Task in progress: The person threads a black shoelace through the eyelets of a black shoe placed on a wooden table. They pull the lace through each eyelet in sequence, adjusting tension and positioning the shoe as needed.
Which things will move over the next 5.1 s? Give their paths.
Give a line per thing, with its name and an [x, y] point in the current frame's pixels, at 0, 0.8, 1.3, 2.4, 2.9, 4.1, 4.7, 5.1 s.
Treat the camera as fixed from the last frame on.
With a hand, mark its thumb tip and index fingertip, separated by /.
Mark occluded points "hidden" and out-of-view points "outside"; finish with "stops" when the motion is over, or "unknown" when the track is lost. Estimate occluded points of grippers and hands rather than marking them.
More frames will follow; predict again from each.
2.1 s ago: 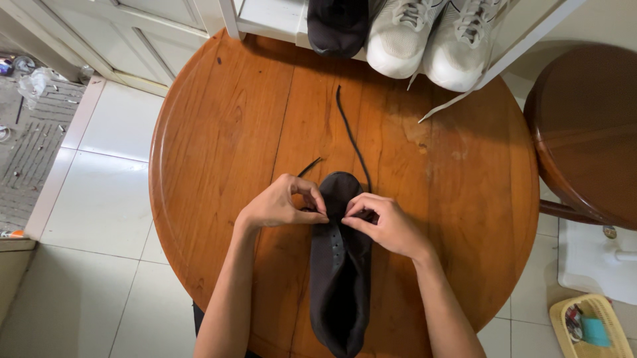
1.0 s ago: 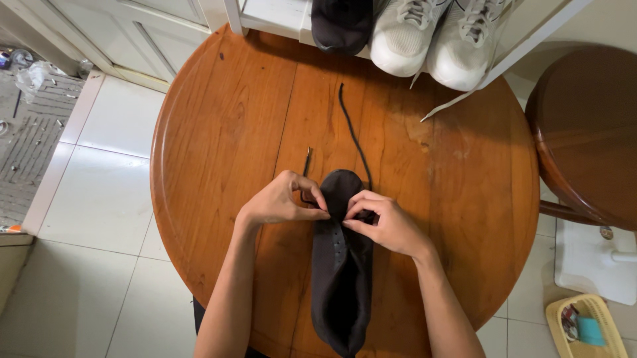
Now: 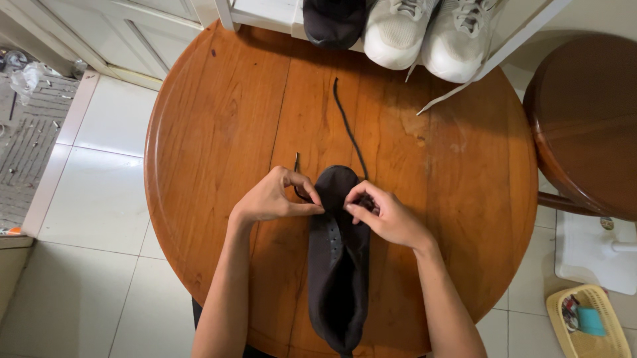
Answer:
left hand: [320, 211]/[317, 206] [319, 205]/[316, 201] [318, 206]/[314, 200] [316, 199]/[313, 193] [315, 193]/[315, 187] [313, 188]/[312, 184] [311, 182]/[305, 174] [308, 178]/[303, 174]
right hand: [347, 208]/[347, 203] [344, 217]/[348, 216] [358, 198]/[356, 201] [360, 195]/[359, 198] [346, 221]/[346, 209] [357, 200]/[354, 198] [346, 221]/[345, 218] [347, 215]/[348, 211]

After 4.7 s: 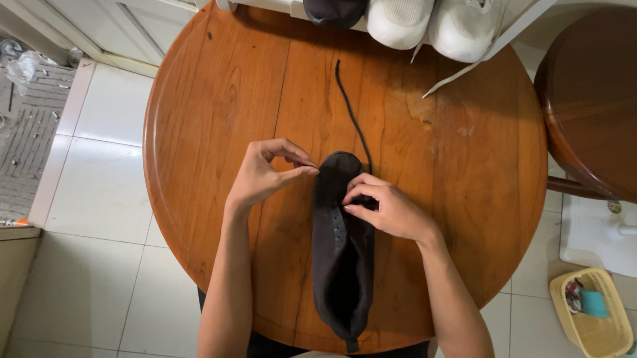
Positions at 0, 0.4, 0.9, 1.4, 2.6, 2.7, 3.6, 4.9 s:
black shoelace: [369, 172] [370, 173] [369, 178] [366, 187] [371, 178] [371, 179] [370, 171] [368, 172]
left hand: [312, 171]/[307, 162] [309, 167]/[304, 162] [311, 173]/[305, 167] [314, 182]/[309, 174] [320, 197]/[317, 186] [320, 199]/[317, 187] [321, 202]/[318, 193] [324, 207]/[325, 201]
right hand: [349, 210]/[348, 207] [350, 204]/[350, 200] [358, 189]/[356, 190] [350, 204]/[347, 191] [361, 182]/[360, 185] [359, 185]/[357, 185] [354, 195]/[353, 195] [351, 203]/[353, 201]

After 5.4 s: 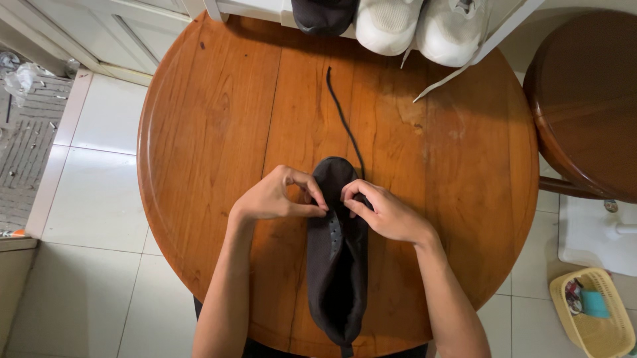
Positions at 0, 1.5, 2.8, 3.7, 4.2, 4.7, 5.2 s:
black shoelace: [362, 175] [362, 177] [369, 196] [363, 161] [361, 161] [365, 168] [361, 165]
left hand: [321, 212]/[321, 207] [315, 216]/[330, 209] [327, 208]/[331, 205] [357, 195]/[360, 183] [355, 193]/[358, 181] [334, 190]/[340, 182] [333, 215]/[337, 205]
right hand: [348, 203]/[348, 202] [342, 217]/[344, 214] [395, 160]/[395, 161] [366, 172]/[374, 162] [372, 167]/[376, 150] [374, 202]/[377, 195] [342, 217]/[346, 210]

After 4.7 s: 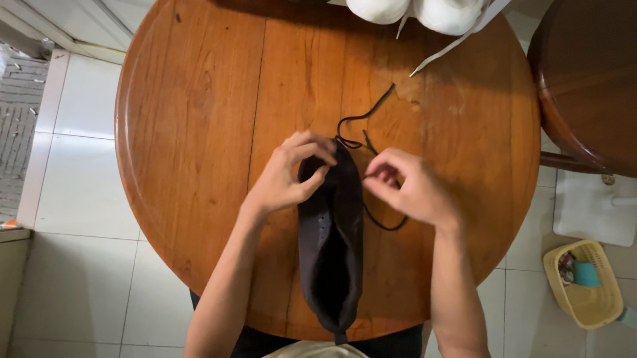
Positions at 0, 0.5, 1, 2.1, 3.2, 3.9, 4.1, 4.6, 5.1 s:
left hand: [324, 172]/[330, 163] [323, 198]/[327, 188] [323, 201]/[326, 186] [323, 192]/[316, 177] [324, 198]/[324, 191] [333, 205]/[330, 198] [331, 202]/[328, 195] [334, 201]/[330, 191] [327, 187]/[324, 185]
right hand: [367, 183]/[370, 176] [333, 200]/[338, 192] [350, 197]/[354, 192] [334, 204]/[338, 189] [350, 198]/[343, 192] stops

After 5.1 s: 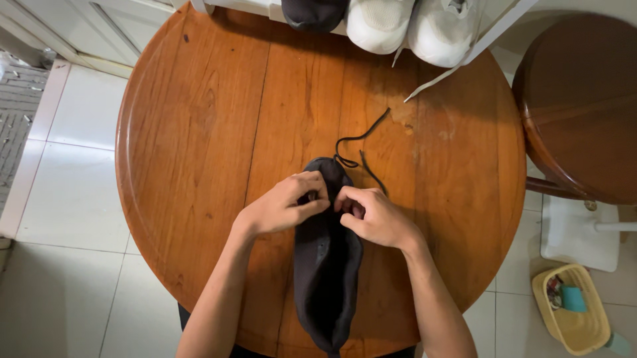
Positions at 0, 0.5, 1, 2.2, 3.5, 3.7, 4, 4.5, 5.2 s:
left hand: [325, 207]/[322, 205] [329, 219]/[327, 209] [326, 220]/[321, 206] [320, 213]/[316, 206] [326, 222]/[326, 212] [329, 225]/[330, 217] [329, 221]/[327, 217] [316, 206]/[314, 206] [315, 198]/[313, 193]
right hand: [344, 217]/[341, 211] [345, 218]/[340, 212] [344, 217]/[339, 210] [386, 172]/[386, 159] [374, 180]/[373, 169] [374, 181]/[370, 169] [373, 184]/[371, 177] [373, 191]/[368, 182] [372, 202]/[369, 195]

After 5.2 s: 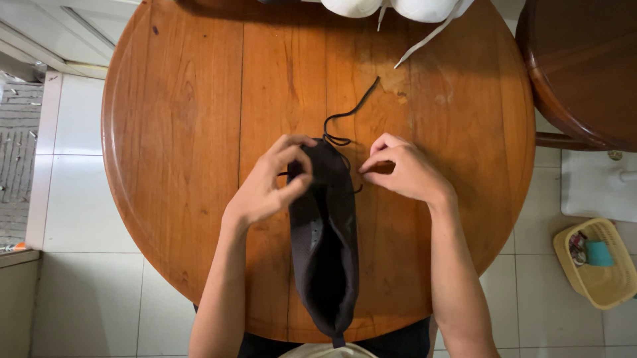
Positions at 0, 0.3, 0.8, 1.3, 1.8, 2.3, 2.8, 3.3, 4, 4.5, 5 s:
left hand: [304, 182]/[302, 176] [314, 203]/[315, 196] [317, 198]/[313, 195] [302, 180]/[302, 187] [289, 167]/[295, 174] [317, 204]/[317, 191] [318, 203]/[316, 199] [314, 194]/[312, 196] [309, 191]/[305, 195] [306, 191]/[303, 195] [297, 186]/[297, 189]
right hand: [368, 179]/[365, 172] [367, 200]/[361, 190] [369, 203]/[376, 199] [354, 195]/[354, 195] [348, 194]/[348, 197] [347, 195]/[349, 198] [346, 187]/[348, 193] [341, 194]/[341, 198] [340, 198]/[326, 184] [329, 197]/[329, 197] [326, 199]/[335, 199]

